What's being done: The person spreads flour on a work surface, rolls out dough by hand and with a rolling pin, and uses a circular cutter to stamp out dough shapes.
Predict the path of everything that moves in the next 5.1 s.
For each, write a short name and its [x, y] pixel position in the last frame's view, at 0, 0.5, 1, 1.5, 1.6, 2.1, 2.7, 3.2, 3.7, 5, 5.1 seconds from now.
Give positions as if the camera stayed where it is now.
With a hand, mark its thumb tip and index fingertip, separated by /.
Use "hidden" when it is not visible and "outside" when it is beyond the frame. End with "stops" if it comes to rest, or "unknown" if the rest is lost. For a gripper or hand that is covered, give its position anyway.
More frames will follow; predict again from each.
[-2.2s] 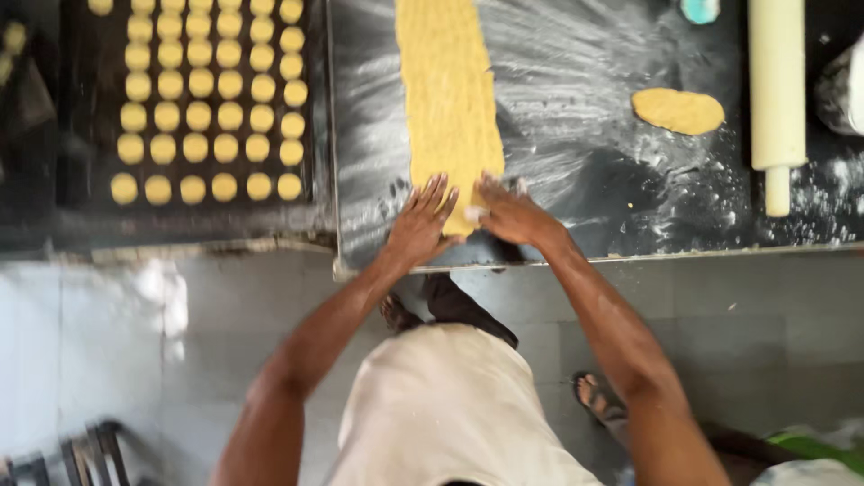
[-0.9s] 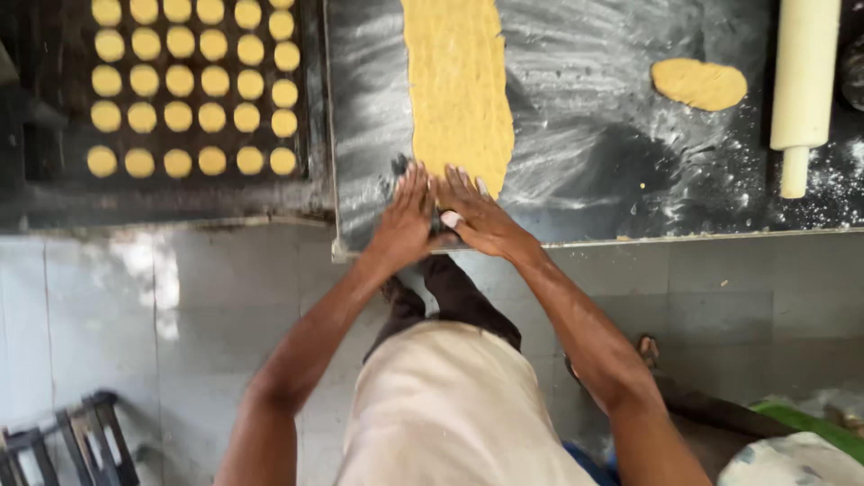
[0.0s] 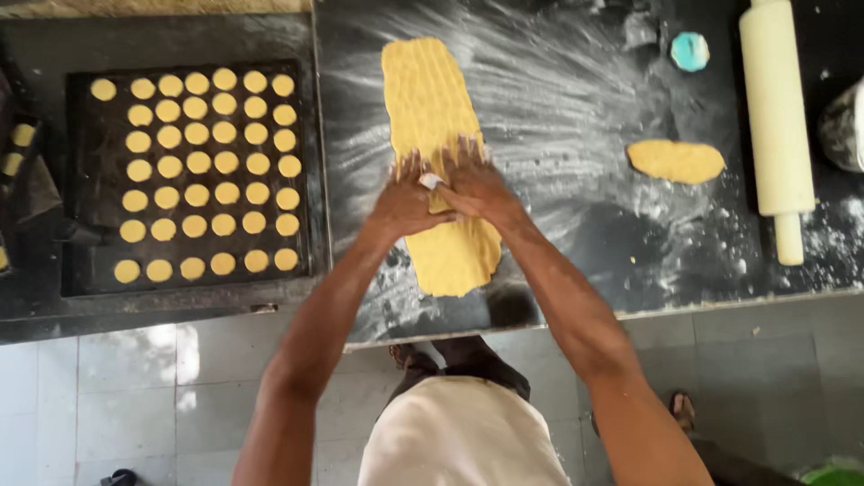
left hand: [458, 218]/[435, 170] [453, 159]/[432, 114] [449, 129]/[416, 84] [493, 290]/[451, 237] [486, 283]/[449, 232] [483, 290]/[443, 246] [450, 303]/[381, 259] [443, 273]/[375, 233] outside [514, 206]/[467, 173] [514, 220]/[468, 187]
right hand: [440, 190]/[450, 156] [426, 114]/[428, 97] [405, 37]/[416, 3] [383, 67]/[402, 26] [386, 81]/[403, 42] [393, 172]/[410, 122] [405, 251]/[421, 202] [451, 248]/[455, 203] [537, 185]/[547, 150] [530, 200]/[538, 169] [533, 201]/[542, 167]

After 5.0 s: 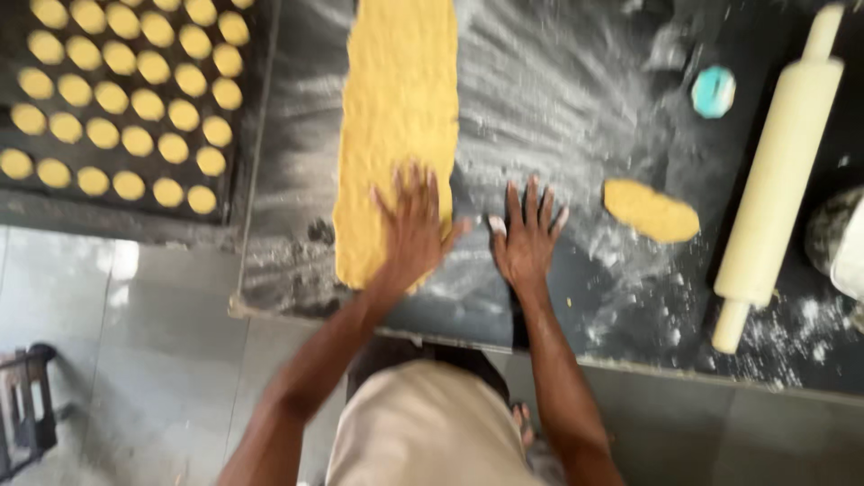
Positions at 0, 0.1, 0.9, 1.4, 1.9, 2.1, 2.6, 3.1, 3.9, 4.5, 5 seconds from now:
small piece of yellow dough: [651, 211] [651, 211] [680, 184] [685, 171] [709, 200] [686, 202] [679, 185] [622, 222] [615, 252] [644, 181] [610, 240]
left hand: [468, 219]/[426, 168] [464, 233]/[425, 184] [669, 255]/[691, 188] [687, 202]/[693, 156] [720, 169]/[702, 123] [700, 230]/[708, 163] [679, 222]/[680, 186] [613, 259]/[619, 223] [620, 277]/[625, 232] [634, 246]/[646, 184] [623, 278]/[630, 207]
right hand: [492, 214]/[512, 180] [495, 215]/[517, 179] [682, 216]/[703, 178] [694, 175]/[706, 160] [788, 202]/[751, 176] [723, 202]/[723, 178] [703, 188]/[703, 180] [631, 240]/[635, 223] [629, 256]/[635, 236] [631, 221]/[661, 183] [603, 247]/[632, 203]

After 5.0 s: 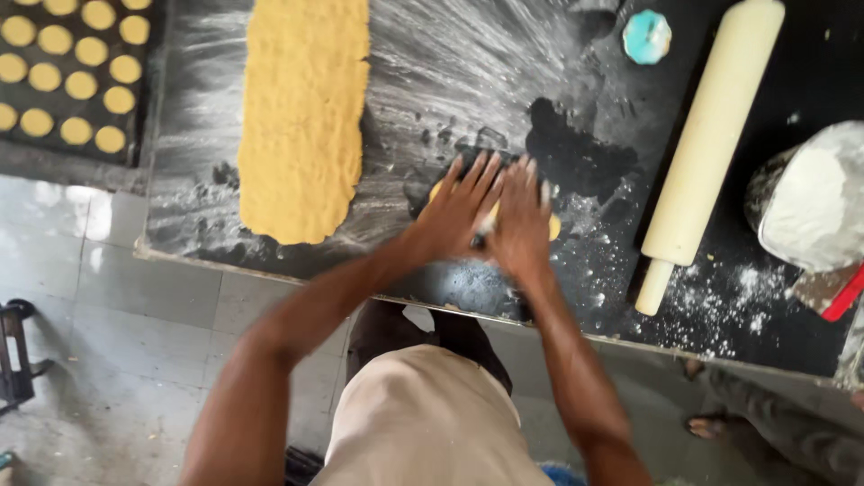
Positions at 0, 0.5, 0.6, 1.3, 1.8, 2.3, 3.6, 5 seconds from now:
small piece of yellow dough: [493, 211] [499, 135] [512, 89] [490, 168] [480, 192] [487, 159] [488, 206] [452, 276]
left hand: [495, 249]/[501, 174] [503, 134]/[512, 84] [503, 102]/[515, 53] [494, 162]/[498, 116] [475, 237]/[488, 194] [526, 144]/[528, 91] [441, 238]/[447, 191] [468, 330]/[472, 298]
right hand: [484, 218]/[512, 172] [486, 141]/[519, 92] [494, 97]/[525, 60] [475, 174]/[512, 117] [484, 242]/[509, 186] [521, 128]/[552, 80] [451, 230]/[481, 184] [829, 233]/[819, 206]

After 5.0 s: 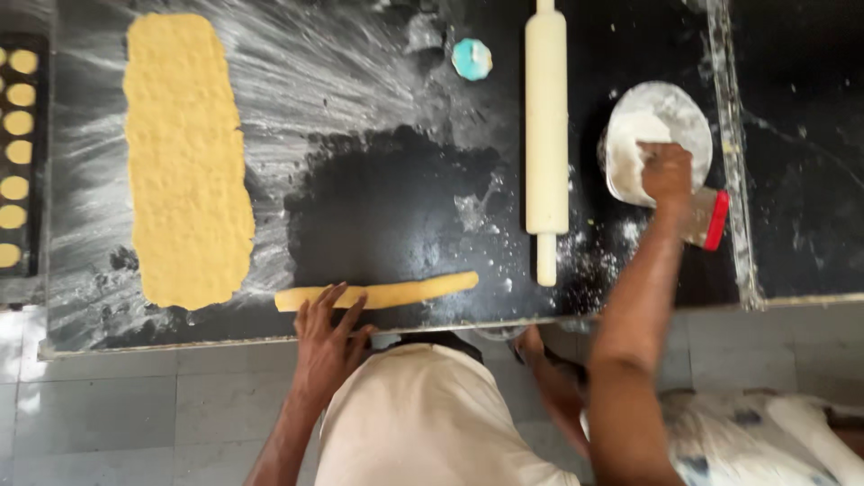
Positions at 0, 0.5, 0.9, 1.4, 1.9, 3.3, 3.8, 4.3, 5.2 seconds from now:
small piece of yellow dough: [378, 294] [366, 287] [366, 287] [378, 289] [371, 245] [378, 215] [377, 248] [373, 238] [361, 195]
left hand: [366, 323]/[359, 290] [210, 356]/[190, 330] [169, 332]/[145, 311] [224, 316]/[208, 286] [320, 293]/[303, 237] [182, 255]/[141, 221] [145, 227]/[104, 180] [273, 234]/[240, 179] [314, 178]/[284, 122]
right hand: [654, 153]/[639, 134] [649, 189]/[655, 166] [499, 206]/[494, 180] [384, 253]/[367, 221] [360, 279]/[367, 231] [232, 198]/[231, 146] [207, 212]/[212, 162] [302, 202]/[311, 160] [339, 165]/[342, 117]

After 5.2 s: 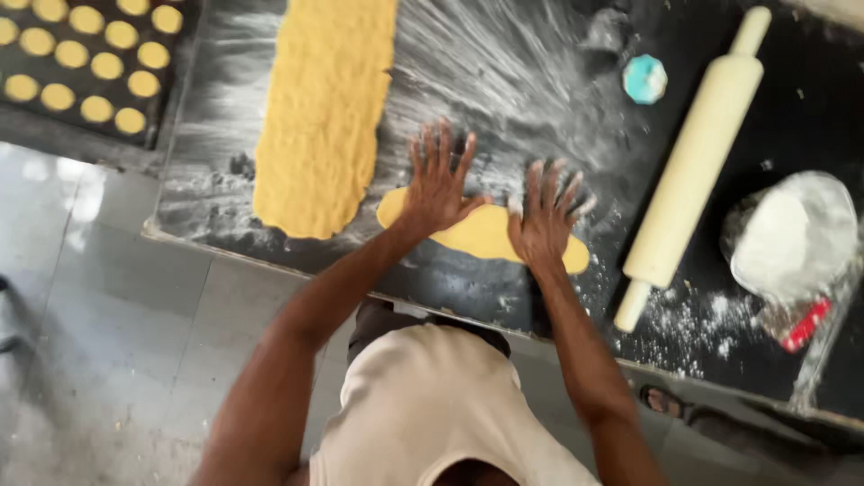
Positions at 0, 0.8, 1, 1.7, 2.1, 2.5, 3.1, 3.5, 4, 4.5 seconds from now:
small piece of yellow dough: [482, 231] [462, 261] [460, 254] [501, 264] [497, 259] [494, 253] [423, 142] [419, 138] [419, 130] [414, 137]
left hand: [500, 225]/[491, 167] [377, 210]/[356, 164] [397, 207]/[372, 162] [520, 257]/[505, 205] [429, 234]/[406, 202] [425, 232]/[408, 218] [443, 72]/[447, 53] [430, 46]/[429, 32] [399, 55]/[395, 17] [413, 73]/[407, 28]
right hand: [521, 218]/[543, 179] [399, 208]/[423, 168] [434, 225]/[463, 185] [552, 245]/[578, 213] [573, 286]/[588, 250] [559, 275]/[563, 264] [424, 208]/[422, 201] [433, 205]/[434, 198] [398, 35]/[421, 10] [402, 34]/[412, 21]

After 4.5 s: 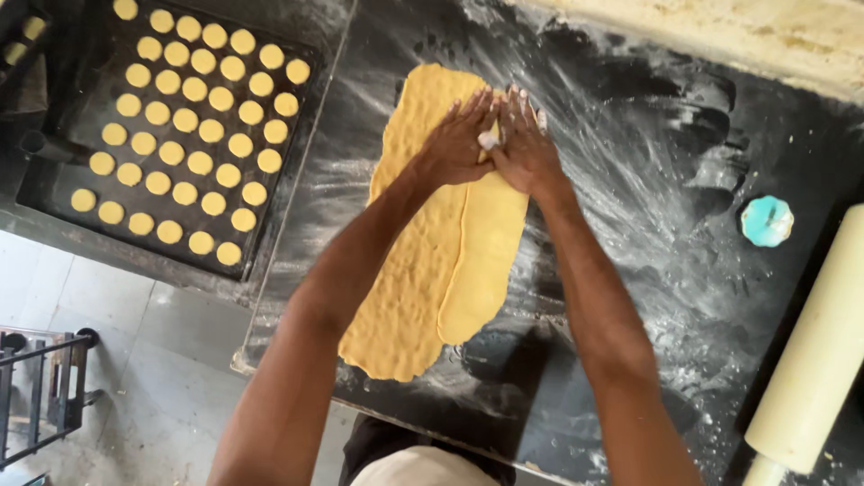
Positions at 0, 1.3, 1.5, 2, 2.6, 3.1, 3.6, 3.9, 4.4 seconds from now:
small piece of yellow dough: [490, 227] [484, 213] [484, 214] [460, 234] [450, 279] [446, 296] [449, 297] [462, 284] [477, 251]
left hand: [496, 153]/[493, 97] [450, 270]/[465, 239] [440, 301]/[458, 268] [416, 351]/[436, 317] [408, 379]/[424, 348] [377, 393]/[394, 347] [388, 388]/[395, 346] [397, 410]/[404, 355] [442, 362]/[453, 305]
right hand: [488, 117]/[501, 90] [464, 265]/[476, 266] [448, 295]/[468, 260] [415, 359]/[443, 315] [397, 412]/[426, 365] [411, 425]/[414, 387] [363, 422]/[399, 375] [388, 407]/[415, 360] [437, 343]/[469, 296]

